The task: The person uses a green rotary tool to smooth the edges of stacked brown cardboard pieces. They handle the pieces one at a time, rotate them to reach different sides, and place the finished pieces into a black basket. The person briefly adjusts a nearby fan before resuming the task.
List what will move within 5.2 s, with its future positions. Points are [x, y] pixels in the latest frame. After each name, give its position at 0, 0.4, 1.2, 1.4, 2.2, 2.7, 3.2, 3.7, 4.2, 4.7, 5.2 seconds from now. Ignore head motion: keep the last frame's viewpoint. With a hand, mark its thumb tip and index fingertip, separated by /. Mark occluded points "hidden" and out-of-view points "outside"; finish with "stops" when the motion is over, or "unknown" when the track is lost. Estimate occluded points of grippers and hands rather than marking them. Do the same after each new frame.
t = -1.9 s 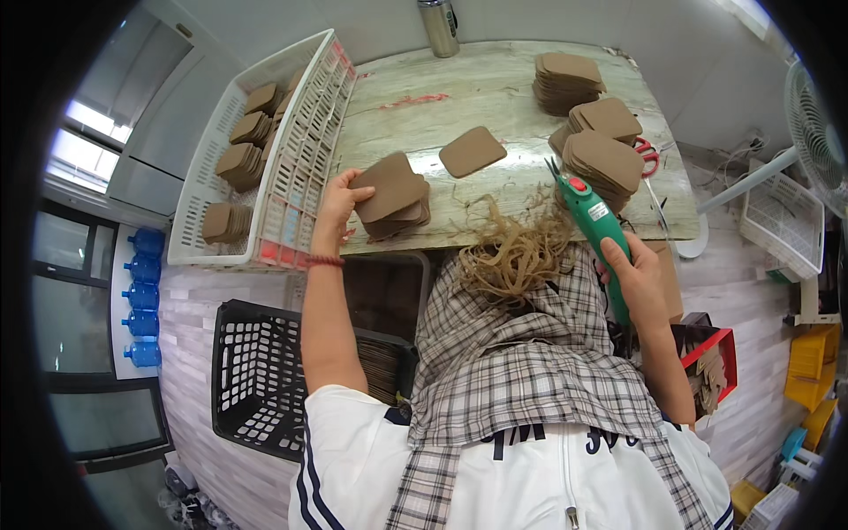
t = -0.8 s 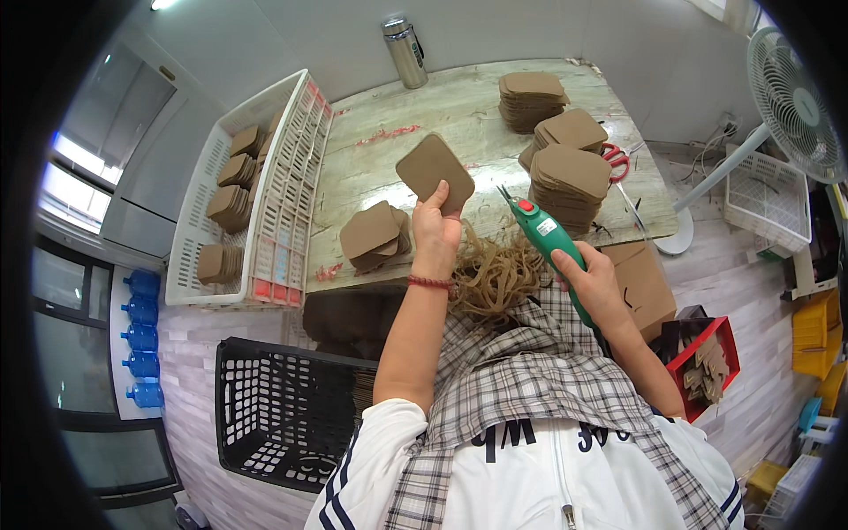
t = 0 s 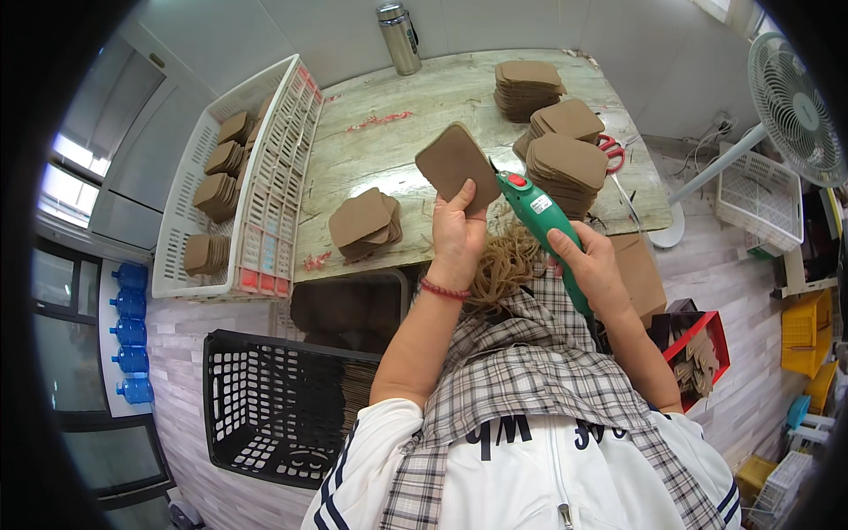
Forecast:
green electric cutter: [542, 216] [548, 209] [554, 246] [549, 239] [547, 262] [541, 268] [519, 262] [542, 255] [524, 256] [486, 247] [474, 251]
brown cardboard piece: [457, 167] [476, 193] [476, 232] [479, 241] [451, 251] [464, 269] [477, 290] [361, 221] [362, 226] hidden hidden
left hand: [470, 180]/[459, 165] [487, 208]/[477, 190] [466, 249]/[474, 222] [467, 255]/[476, 228] [442, 230]/[439, 222] [463, 250]/[461, 239] [476, 268]/[479, 249] [349, 218]/[337, 183] [361, 226]/[364, 189] [357, 228]/[346, 198] [355, 238]/[343, 212]
right hand: [552, 233]/[549, 238] [560, 222]/[555, 229] [566, 259]/[564, 262] [561, 255]/[559, 260] [561, 273]/[559, 278] [553, 279]/[552, 281] [536, 273]/[534, 278] [559, 266]/[556, 273] [536, 271]/[539, 273] [495, 261]/[502, 257] [487, 275]/[497, 243]

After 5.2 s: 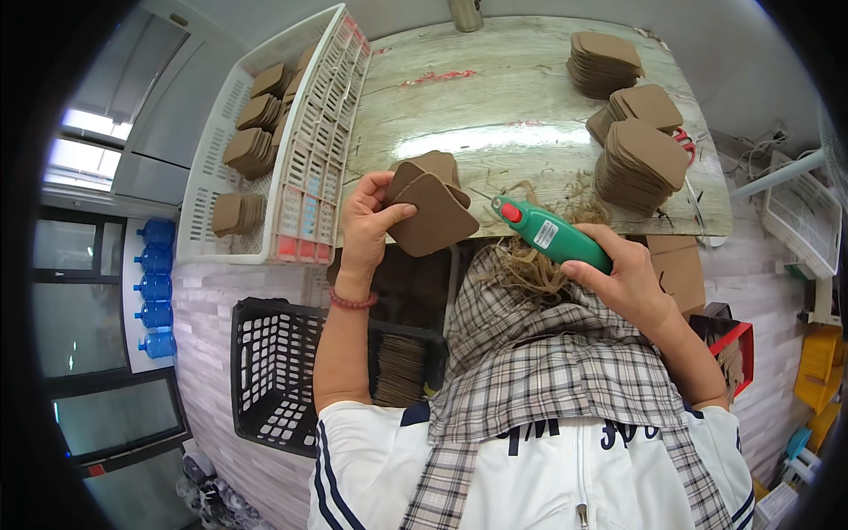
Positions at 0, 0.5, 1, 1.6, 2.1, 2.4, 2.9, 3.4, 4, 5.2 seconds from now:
green electric cutter: [553, 238] [553, 242] [571, 231] [581, 241] [576, 243] [577, 243] [577, 242] [577, 240] [575, 252] [608, 246]
short stack of cardboard pieces: [429, 205] [448, 214] [434, 207] [434, 183] [432, 182] [432, 183] [433, 181] [448, 209] [473, 223] [424, 194]
left hand: [415, 208]/[402, 177] [436, 214]/[424, 180] [419, 207]/[409, 178] [425, 208]/[421, 147] [428, 214]/[418, 145] [423, 205]/[407, 149] [424, 190]/[407, 153] [436, 201]/[434, 186] [468, 212]/[465, 201] [419, 199]/[410, 175]
right hand: [566, 268]/[576, 233] [567, 275]/[574, 241] [586, 258]/[588, 238] [594, 267]/[600, 247] [588, 269]/[594, 251] [589, 270]/[595, 250] [588, 268]/[594, 251] [589, 273]/[601, 235] [586, 290]/[598, 248] [617, 276]/[621, 258]

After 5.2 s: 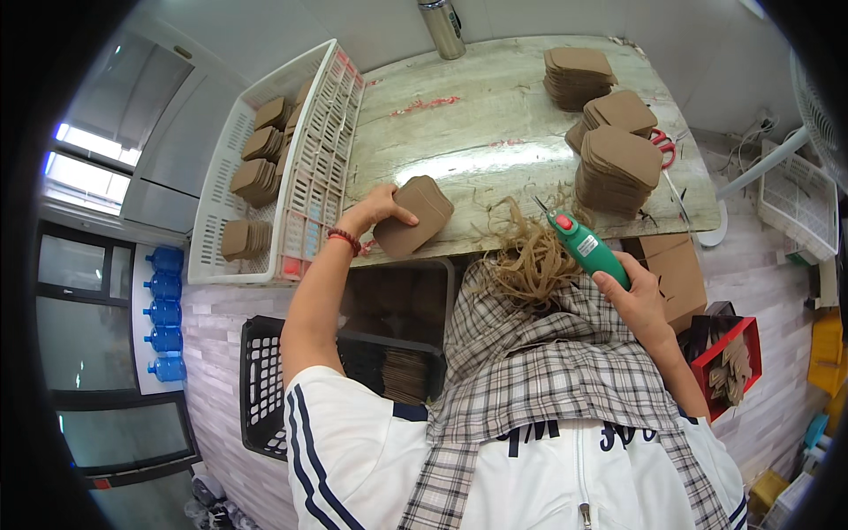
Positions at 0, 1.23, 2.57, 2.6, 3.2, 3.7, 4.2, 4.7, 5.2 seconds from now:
green electric cutter: [587, 250] [508, 163] [571, 226] [571, 227] [566, 234] [562, 238] [561, 241] [563, 245] [570, 247]
short stack of cardboard pieces: [415, 216] [347, 237] [377, 431] [377, 430] [378, 423] [383, 424] [397, 425] stops
left hand: [412, 221]/[405, 200] [373, 231]/[339, 215] [390, 432]/[351, 433] [391, 434]/[352, 434] [389, 430]/[355, 421] [394, 430]/[365, 431] [375, 404]/[376, 411] [384, 400]/[374, 410] [375, 396]/[372, 404]
right hand: [597, 277]/[602, 261] [516, 172]/[527, 175] [586, 235]/[584, 244] [585, 236]/[583, 244] [578, 241]/[579, 249] [573, 246]/[576, 250] [574, 251]/[577, 255] [576, 253]/[580, 260] [580, 257]/[584, 260]

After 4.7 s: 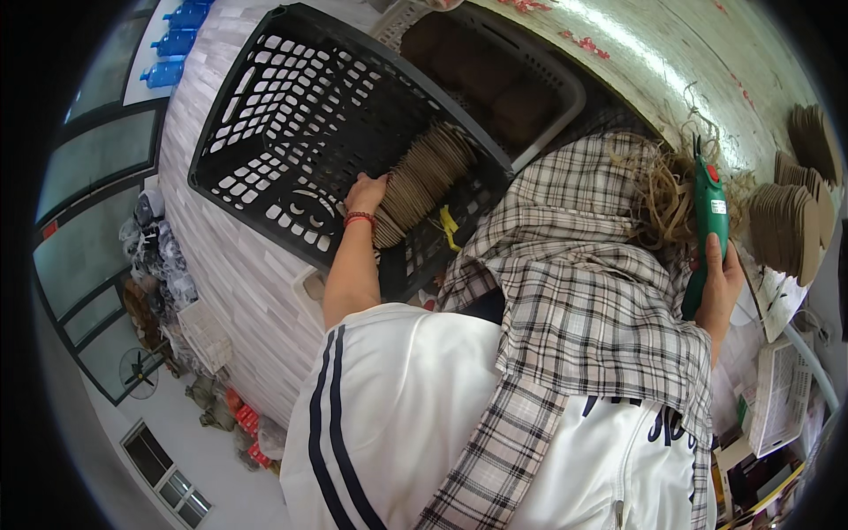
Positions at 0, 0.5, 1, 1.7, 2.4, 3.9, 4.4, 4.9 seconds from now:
short stack of cardboard pieces: [388, 220] [388, 220] [388, 220] [383, 216] [371, 217] stops
left hand: [384, 174]/[363, 178] [379, 166]/[369, 172] [400, 231]/[360, 183] [393, 216]/[355, 211] [378, 223]/[350, 221] [367, 205]/[358, 192] [368, 210]/[362, 193] [362, 200]/[360, 196]

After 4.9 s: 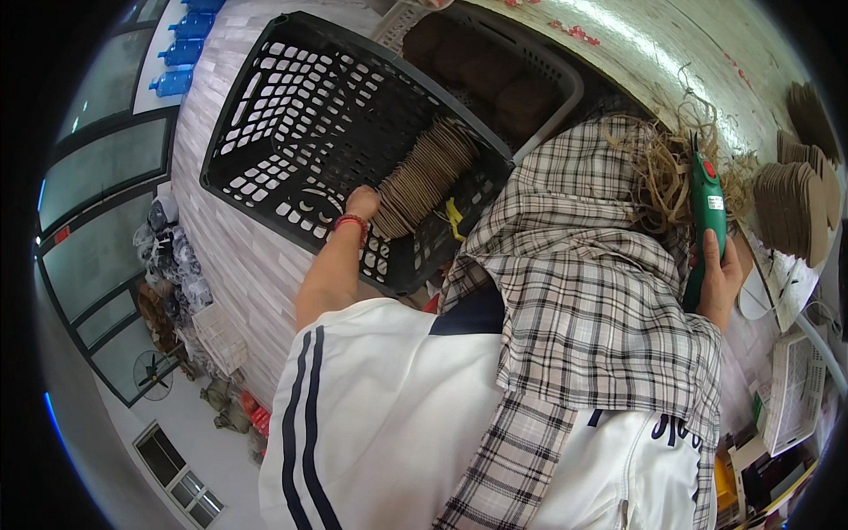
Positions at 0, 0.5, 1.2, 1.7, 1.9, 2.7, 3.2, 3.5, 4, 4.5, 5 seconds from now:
green electric cutter: [706, 211] [707, 210] [710, 212] [710, 213] [710, 214] [707, 219] [706, 221] [710, 229] [733, 314] [742, 337] [755, 309]
short stack of cardboard pieces: [384, 215] [380, 213] [367, 195] [357, 164] [382, 120] [411, 99] [415, 98] hidden hidden hidden hidden
brown cardboard piece: hidden hidden hidden hidden hidden hidden hidden hidden [823, 234] [801, 218] [797, 204]
left hand: [373, 197]/[371, 193] [368, 191]/[362, 191] [346, 182]/[361, 177] [347, 147]/[352, 145] [370, 98]/[368, 104] [420, 92]/[416, 93] [395, 156]/[385, 170] [363, 126]/[348, 134] [795, 172]/[812, 176] [796, 207]/[802, 172] [793, 207]/[793, 166]

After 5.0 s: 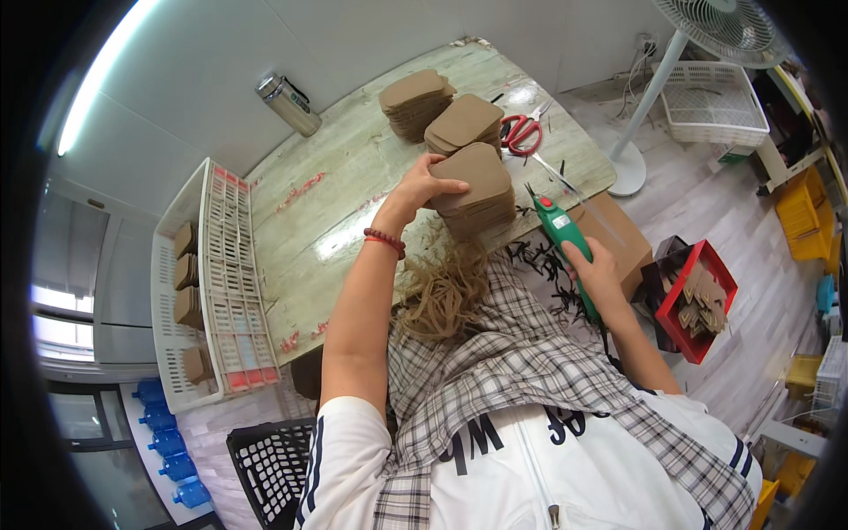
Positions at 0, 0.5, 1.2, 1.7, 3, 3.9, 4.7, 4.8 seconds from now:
green electric cutter: [563, 232] [497, 237] [492, 229] [471, 241] [484, 228] [506, 258] [491, 270] [488, 274]
tall stack of cardboard pieces: [473, 189] [409, 213] [361, 218] [335, 238] stops
brown cardboard piece: [469, 174] [408, 196] [367, 194] [340, 217] [409, 231] [420, 265] [391, 290] [390, 293]
left hand: [467, 185]/[447, 163] [406, 205]/[391, 187] [371, 207]/[344, 198] [353, 225]/[340, 215] [426, 247]/[408, 230] [417, 283]/[413, 253] [376, 283]/[370, 278] [375, 283]/[371, 278]
right hand: [567, 246]/[570, 253] [497, 249]/[508, 250] [497, 244]/[508, 236] [484, 257]/[485, 252] [498, 244]/[497, 245] [524, 275]/[521, 264] [508, 278]/[509, 280] [506, 283]/[507, 283]

